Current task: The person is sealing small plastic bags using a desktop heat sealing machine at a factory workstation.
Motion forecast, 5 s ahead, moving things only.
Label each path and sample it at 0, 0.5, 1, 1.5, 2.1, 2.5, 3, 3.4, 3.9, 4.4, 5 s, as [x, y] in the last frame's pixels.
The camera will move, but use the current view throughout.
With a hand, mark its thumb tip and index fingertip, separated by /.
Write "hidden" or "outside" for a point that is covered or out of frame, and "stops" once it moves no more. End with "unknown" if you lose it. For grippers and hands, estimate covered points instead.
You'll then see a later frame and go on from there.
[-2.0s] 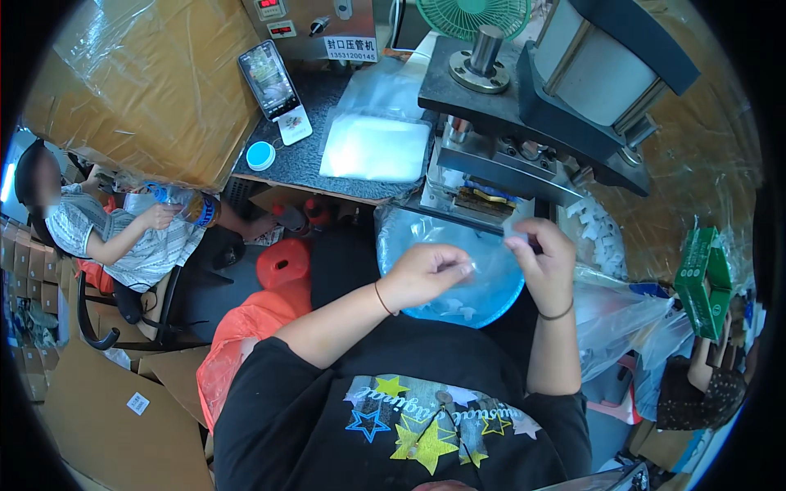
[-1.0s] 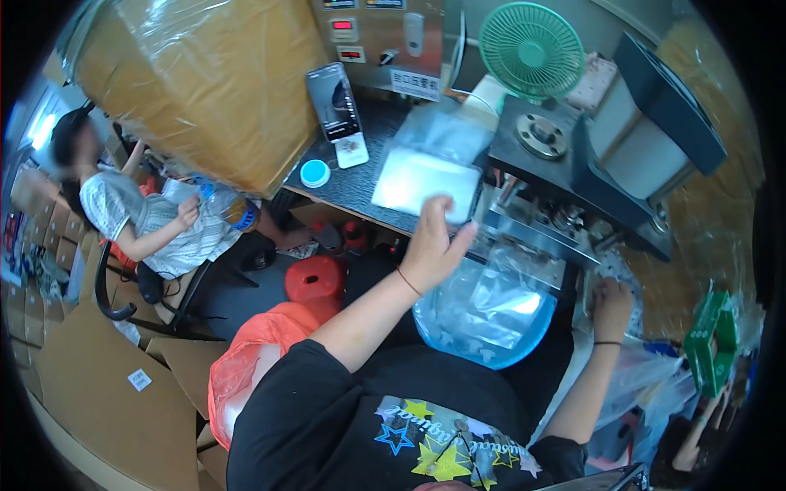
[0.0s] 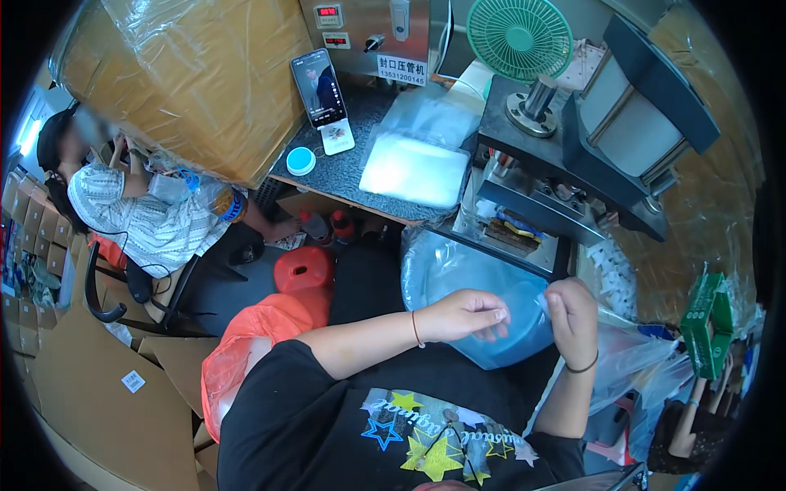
clear plastic pouch: [512, 322] [501, 272] [503, 279] hidden hidden hidden hidden hidden hidden hidden hidden
clear plastic pouch: hidden hidden [411, 171] [480, 248] [520, 313] [515, 305] [508, 303] [502, 273] [501, 291] [501, 291] hidden
clear plastic pouch: hidden hidden hidden hidden hidden hidden hidden hidden [415, 169] [436, 209] [512, 311]
small white plastic spout: [543, 301] [517, 226] hidden hidden hidden hidden hidden hidden hidden hidden hidden
small white plastic spout: hidden hidden hidden [558, 278] [546, 294] [537, 275] [525, 271] [518, 236] hidden hidden hidden
left hand: [502, 319]/[508, 323] [493, 268]/[499, 263] [439, 216]/[427, 174] [450, 247]/[452, 242] [505, 315]/[509, 323] [494, 316]/[500, 315] [485, 313]/[491, 311] [486, 282]/[491, 283] [467, 230]/[454, 209] [415, 224]/[422, 218] [495, 318]/[497, 324]
right hand: [550, 292]/[551, 293] [586, 273]/[594, 264] [597, 271]/[603, 261] [571, 275]/[573, 270] [554, 290]/[553, 291] [603, 275]/[614, 258] [590, 269]/[597, 255] [587, 264]/[594, 250] [599, 264]/[604, 252] [620, 263]/[622, 259] [552, 300]/[554, 290]

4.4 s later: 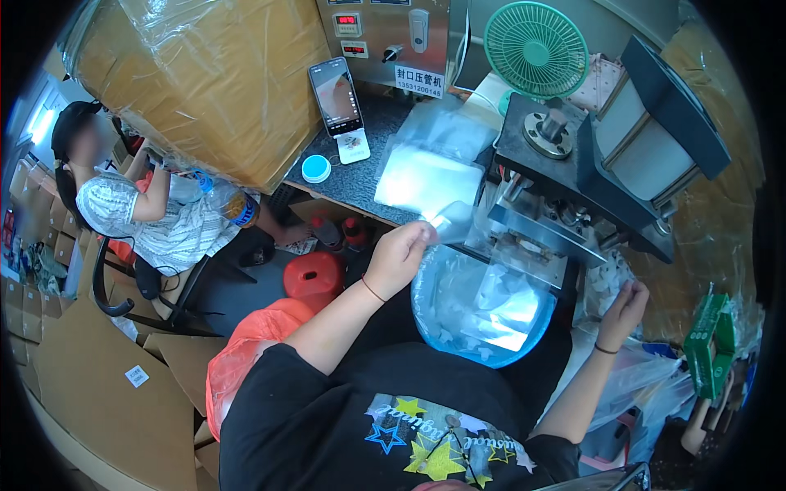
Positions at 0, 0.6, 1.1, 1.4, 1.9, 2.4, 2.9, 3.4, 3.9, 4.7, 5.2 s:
clear plastic pouch: [450, 223] [520, 328] [511, 300] [505, 303] [508, 299] hidden hidden hidden hidden hidden hidden
clear plastic pouch: hidden hidden hidden hidden [428, 218] [509, 313] [515, 311] [509, 298] [509, 298] hidden hidden
clear plastic pouch: hidden hidden hidden hidden hidden hidden hidden [432, 184] [462, 243] [523, 333] [510, 295]
small white plastic spout: hidden [553, 315] [535, 257] hidden hidden hidden hidden hidden hidden hidden hidden
small white plastic spout: hidden hidden hidden hidden [622, 296] [546, 289] [535, 276] hidden hidden hidden hidden
small white plastic spout: hidden hidden hidden hidden hidden hidden hidden hidden [570, 300] [553, 306] [531, 252]
left hand: [428, 239]/[435, 232] [503, 334]/[505, 339] [499, 309]/[505, 308] [503, 287]/[507, 283] [440, 248]/[442, 226] [499, 315]/[497, 318] [496, 319]/[502, 317] [490, 258]/[480, 242] [445, 258]/[447, 253] [512, 334]/[511, 341] [499, 310]/[506, 302]
right hand: [627, 283]/[629, 279] [559, 319]/[562, 310] [609, 284]/[611, 279] [609, 292]/[613, 277] [622, 303]/[627, 290] [563, 295]/[563, 291] [596, 292]/[599, 280] [601, 296]/[608, 280] [573, 302]/[578, 298] [558, 304]/[564, 301] [595, 291]/[599, 280]

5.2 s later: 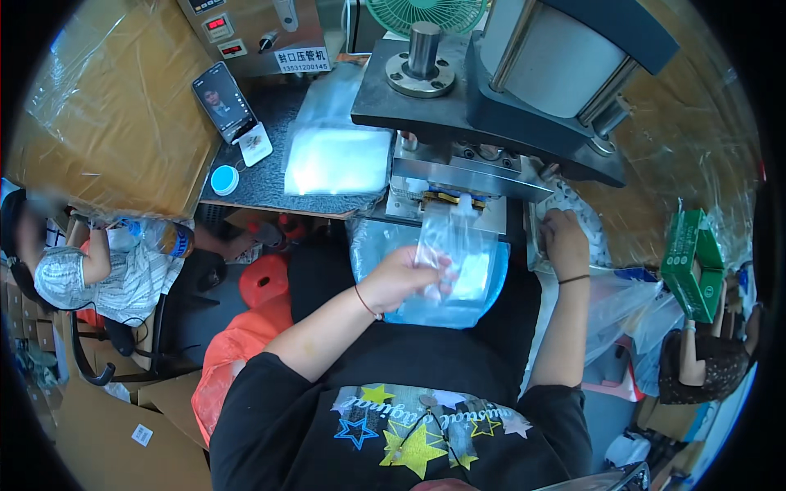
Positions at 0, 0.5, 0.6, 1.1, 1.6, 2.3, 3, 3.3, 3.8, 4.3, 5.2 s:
clear plastic pouch: hidden [339, 165] [339, 173] [460, 266] [465, 286] [449, 268] hidden hidden hidden hidden hidden
clear plastic pouch: hidden hidden hidden hidden hidden [337, 164] [468, 267] [471, 301] [452, 249] [457, 266] hidden
clear plastic pouch: hidden hidden hidden hidden hidden hidden hidden hidden hidden [339, 162] [479, 301]
small white plastic spout: hidden hidden hidden [507, 239] [487, 242] hidden hidden hidden hidden hidden hidden
small white plastic spout: hidden hidden hidden hidden hidden hidden [504, 244] [496, 272] [462, 205] hidden hidden
small white plastic spout: hidden hidden hidden hidden hidden hidden hidden hidden hidden [555, 223] [508, 263]
left hand: [444, 274]/[451, 264] [369, 197]/[343, 158] [363, 215]/[356, 183] [430, 272]/[431, 269] [453, 299]/[461, 293] [390, 196]/[365, 166] [448, 275]/[443, 276] [465, 294]/[467, 304] [442, 266]/[448, 261] [372, 192]/[346, 156] [461, 317]/[464, 320]
right hand: [550, 228]/[551, 216] [557, 230]/[560, 214] [566, 228]/[571, 217] [509, 246]/[510, 239] [550, 231]/[550, 214] [552, 233]/[555, 215] [508, 243]/[509, 238] [497, 270]/[498, 263] [546, 223]/[547, 212] [556, 227]/[563, 218] [527, 251]/[527, 237]

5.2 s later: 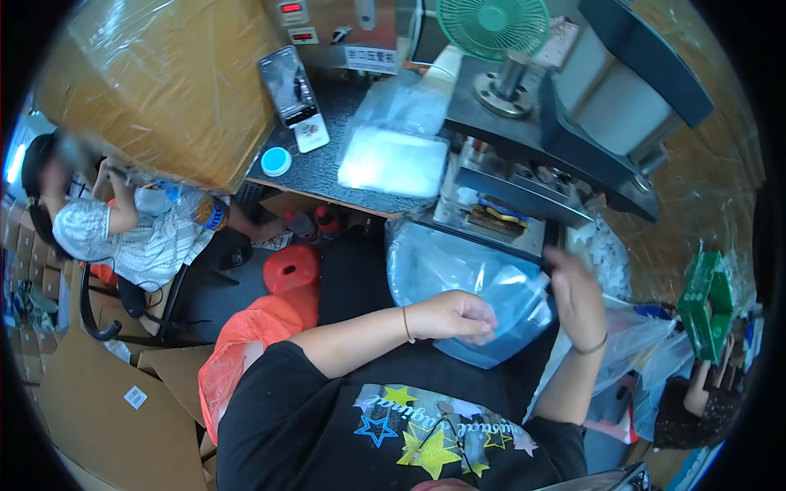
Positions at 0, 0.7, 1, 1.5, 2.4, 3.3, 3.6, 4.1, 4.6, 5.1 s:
clear plastic pouch: [507, 313] [485, 281] [485, 281] hidden hidden hidden hidden hidden hidden hidden
clear plastic pouch: hidden [393, 161] [396, 199] [498, 299] [481, 274] hidden hidden hidden hidden hidden
clear plastic pouch: hidden hidden hidden hidden [396, 162] [494, 292] [506, 297] [504, 304] [489, 279] [489, 279]
clear plastic pouch: hidden hidden hidden hidden hidden hidden hidden hidden [394, 162] [428, 215]
small white plastic spout: hidden hidden [598, 255] [529, 271] hidden hidden hidden hidden hidden hidden
small white plastic spout: hidden hidden hidden hidden hidden [574, 245] [529, 272] [524, 268] hidden hidden
left hand: [488, 327]/[490, 331] [435, 203]/[413, 172] [409, 227]/[409, 210] [483, 302]/[484, 306] [406, 197]/[401, 162] [466, 291]/[465, 291] [477, 303]/[478, 308] [481, 315]/[488, 315] [459, 229]/[449, 204] [409, 232]/[413, 233]
right hand: [559, 270]/[560, 258] [584, 256]/[592, 246] [592, 259]/[598, 253] [537, 272]/[539, 267] [575, 252]/[576, 238] [573, 252]/[579, 243] [535, 272]/[534, 269] [575, 257]/[575, 243] [582, 261]/[590, 251] [561, 276]/[572, 264]

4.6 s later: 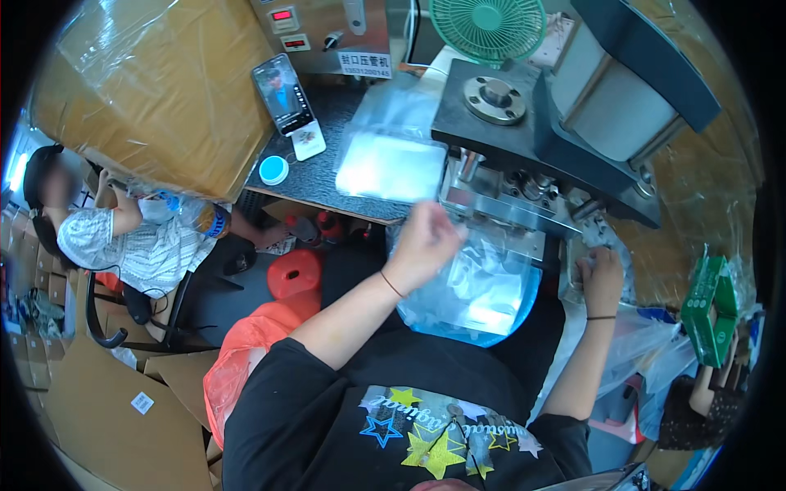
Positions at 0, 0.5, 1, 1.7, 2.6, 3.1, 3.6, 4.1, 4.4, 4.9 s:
clear plastic pouch: [391, 168] [426, 221] [498, 305] [502, 318] [479, 278] [478, 282] [483, 274] [467, 266] [467, 266] hidden
clear plastic pouch: hidden hidden hidden hidden hidden hidden hidden [392, 173] [384, 181] [404, 197]
small white plastic spout: hidden [570, 275] [533, 282] [534, 283] [511, 229] [505, 240] hidden hidden hidden hidden
large translucent plastic sack: [639, 346] [639, 346] [639, 346] [639, 346] [639, 346] [639, 346] [639, 346] [639, 346] [597, 343] [602, 347]
left hand: [458, 234]/[447, 208] [407, 238]/[412, 239] [479, 304]/[480, 308] [485, 320]/[491, 325] [482, 276]/[487, 277] [468, 290]/[475, 281] [476, 265]/[484, 257] [405, 210]/[389, 171] [382, 214]/[390, 193] [394, 215]/[396, 208]
right hand: [585, 263]/[593, 251] [563, 280]/[574, 267] [539, 269]/[538, 270] [533, 274]/[538, 276] [585, 261]/[593, 248] [589, 259]/[596, 248] [589, 258]/[597, 249] [584, 361]/[583, 357] [594, 365]/[595, 363] [580, 371]/[583, 368]

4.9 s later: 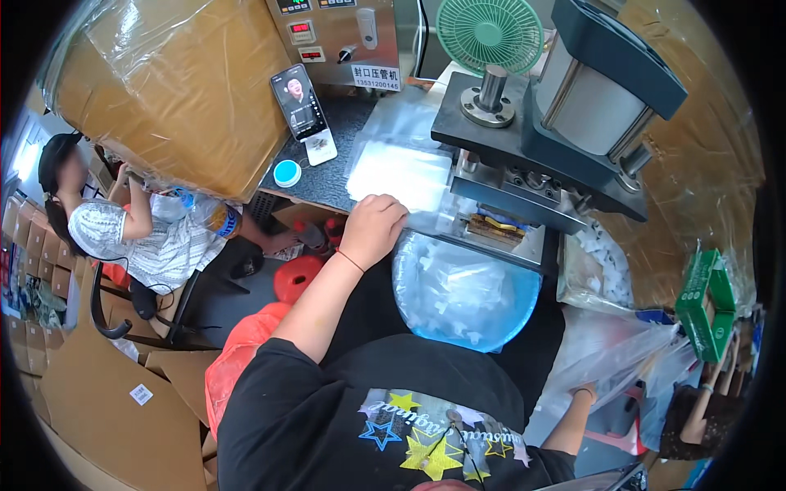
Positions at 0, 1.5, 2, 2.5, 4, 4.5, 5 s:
clear plastic pouch: [411, 203] [468, 350] [485, 309] [491, 310] [488, 273] hidden hidden
clear plastic pouch: hidden hidden hidden [408, 177] [456, 244] [504, 313] [491, 275]
small white plastic spout: hidden hidden [597, 288] [517, 267] [501, 223] hidden hidden
small white plastic spout: hidden hidden hidden hidden [558, 277] [534, 286] [513, 230]
large translucent plastic sack: [602, 356] [622, 327] stops
left hand: [401, 218]/[403, 213] [444, 340]/[443, 338] [467, 294]/[470, 305] [478, 311]/[476, 316] [425, 247]/[428, 248] [482, 313]/[487, 317] [479, 281]/[486, 277]
right hand: [580, 383]/[584, 380] [589, 287]/[594, 281] [586, 292]/[589, 278] [530, 267]/[528, 265] [568, 277]/[567, 270] [538, 278]/[532, 274] [583, 266]/[591, 254]

